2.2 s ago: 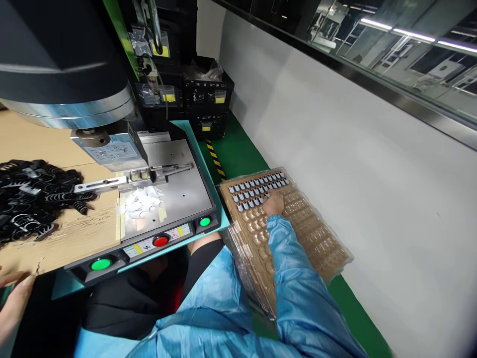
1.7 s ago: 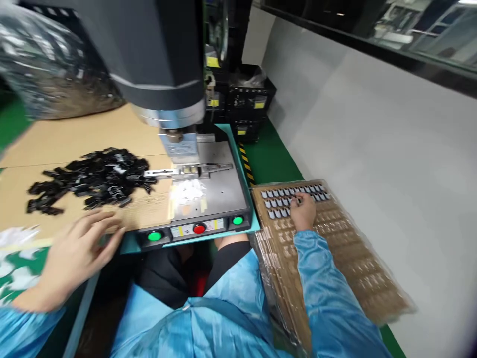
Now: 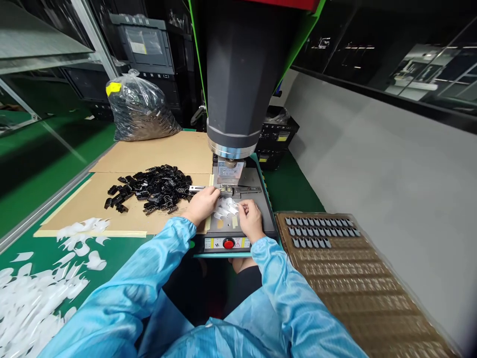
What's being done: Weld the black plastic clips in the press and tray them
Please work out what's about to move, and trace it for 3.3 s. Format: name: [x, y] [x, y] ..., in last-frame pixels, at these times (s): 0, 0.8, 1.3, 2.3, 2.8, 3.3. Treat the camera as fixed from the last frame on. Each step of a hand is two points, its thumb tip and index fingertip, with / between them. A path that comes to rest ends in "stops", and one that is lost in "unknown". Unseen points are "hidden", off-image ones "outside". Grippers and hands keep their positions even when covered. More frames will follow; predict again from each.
black plastic clip: hidden hidden hidden [191, 194] [202, 197] [257, 211]
thin white insert: [238, 206] [232, 189] hidden hidden hidden hidden
left hand: [215, 197]/[218, 197] [223, 200]/[225, 187] [225, 201]/[225, 190] [175, 206]/[176, 203] [178, 205]/[181, 194] [181, 216]/[186, 212]
right hand: [241, 206]/[239, 205] [236, 194]/[228, 189] [233, 197]/[225, 187] [189, 198]/[196, 192] [199, 200]/[198, 186] [257, 216]/[257, 210]

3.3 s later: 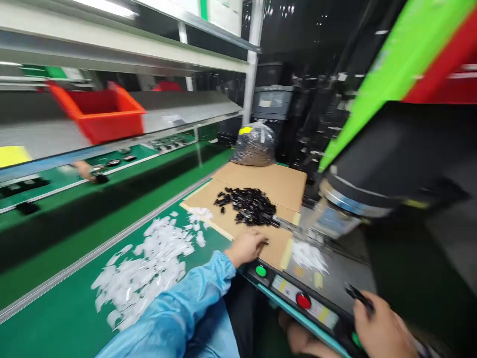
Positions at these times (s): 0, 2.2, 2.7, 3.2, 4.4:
black plastic clip: [265, 242] hidden hidden [306, 240] [304, 288]
black plastic clip: [359, 297] hidden hidden [325, 250] [315, 295]
left hand: [261, 246]/[266, 245] [271, 280]/[274, 250] [275, 276]/[277, 255] [317, 249]/[311, 230] [310, 302]/[306, 289]

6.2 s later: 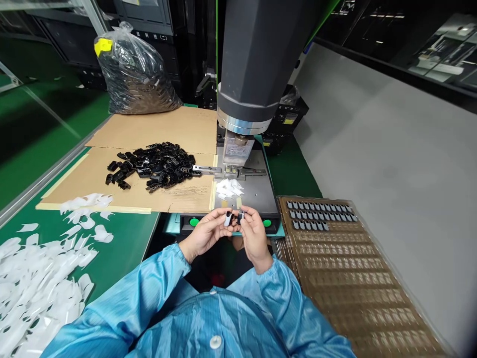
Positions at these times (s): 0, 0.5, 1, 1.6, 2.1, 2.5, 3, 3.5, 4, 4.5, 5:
black plastic clip: [241, 217] [241, 218] [242, 218] [237, 228] [255, 176] stops
left hand: [227, 217]/[231, 211] [227, 217]/[231, 211] [227, 218]/[231, 212] [232, 224]/[229, 221] [237, 226]/[234, 224] [237, 221]/[229, 215] unknown
right hand: [241, 217]/[243, 210] [241, 219]/[245, 218] [241, 220]/[246, 218] [231, 231]/[234, 224] [259, 192]/[263, 186] [235, 221]/[230, 207] [238, 204]/[239, 194] [242, 196]/[241, 189] [245, 191]/[242, 189] [244, 191]/[242, 191] [247, 189]/[248, 187]

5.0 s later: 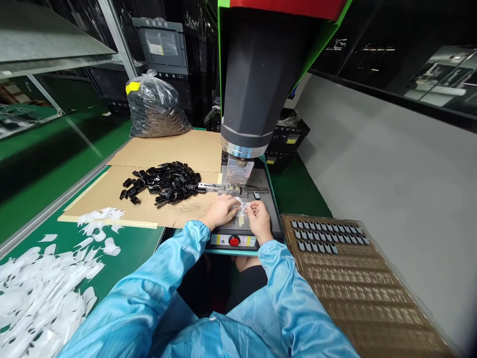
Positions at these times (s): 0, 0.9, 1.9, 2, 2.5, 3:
black plastic clip: hidden hidden hidden hidden [167, 194] [197, 201]
black plastic clip: hidden hidden hidden hidden [192, 183] [224, 197]
thin white insert: [239, 203] [228, 187] hidden hidden hidden hidden
thin white insert: [247, 205] [243, 189] hidden hidden hidden hidden
left hand: [240, 210]/[241, 206] [229, 189]/[229, 190] [213, 201]/[214, 193] [196, 199]/[194, 190] [172, 193]/[170, 188] [196, 201]/[196, 201]
right hand: [248, 207]/[250, 205] [246, 192]/[241, 189] [238, 201]/[237, 187] [234, 199]/[234, 190] [195, 187]/[191, 184] [225, 199]/[219, 190]

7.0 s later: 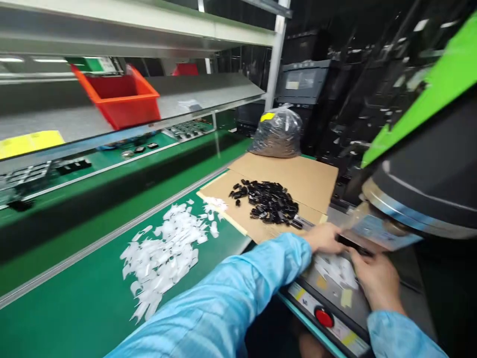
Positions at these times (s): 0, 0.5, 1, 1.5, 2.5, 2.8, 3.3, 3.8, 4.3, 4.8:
black plastic clip: hidden [316, 269] [315, 291] [316, 295] [313, 305] [313, 305] [314, 307] [314, 306] [323, 310] [323, 315]
black plastic clip: hidden [332, 277] [326, 300] [326, 304] [335, 320] [334, 319] [335, 321] [343, 332] [345, 341] [347, 344]
left hand: [342, 248]/[343, 242] [330, 289]/[322, 274] [321, 306]/[314, 292] [321, 309]/[314, 295] [314, 301]/[324, 300] [313, 299]/[324, 301] [313, 300]/[325, 302] [313, 301]/[324, 301] [319, 314]/[324, 303] [321, 321]/[327, 312]
right hand: [344, 244]/[355, 255] [331, 289]/[336, 281] [321, 305]/[328, 294] [320, 307]/[329, 299] [340, 324]/[338, 305] [339, 325]/[337, 305] [336, 330]/[337, 307] [330, 321]/[334, 318] [332, 320]/[329, 319] [334, 324]/[329, 324]

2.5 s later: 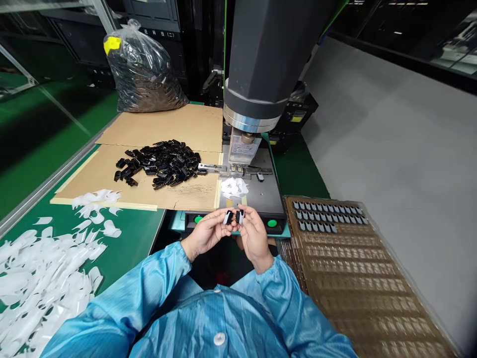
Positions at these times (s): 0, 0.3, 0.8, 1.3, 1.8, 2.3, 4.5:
black plastic clip: [228, 218] [228, 218] [229, 219] [229, 218] [233, 217] [234, 219] [340, 235]
black plastic clip: [240, 217] [239, 217] [241, 217] [246, 220] [247, 224] [249, 225] hidden
left hand: [227, 215]/[234, 210] [226, 214]/[234, 210] [226, 215]/[235, 211] [227, 215]/[234, 210] [231, 221]/[233, 212] [233, 224]/[236, 216] unknown
right hand: [243, 217]/[240, 207] [242, 218]/[240, 207] [241, 222]/[240, 209] [239, 220]/[241, 216] [239, 218]/[238, 219] [241, 219]/[239, 221] [341, 233]/[346, 232]

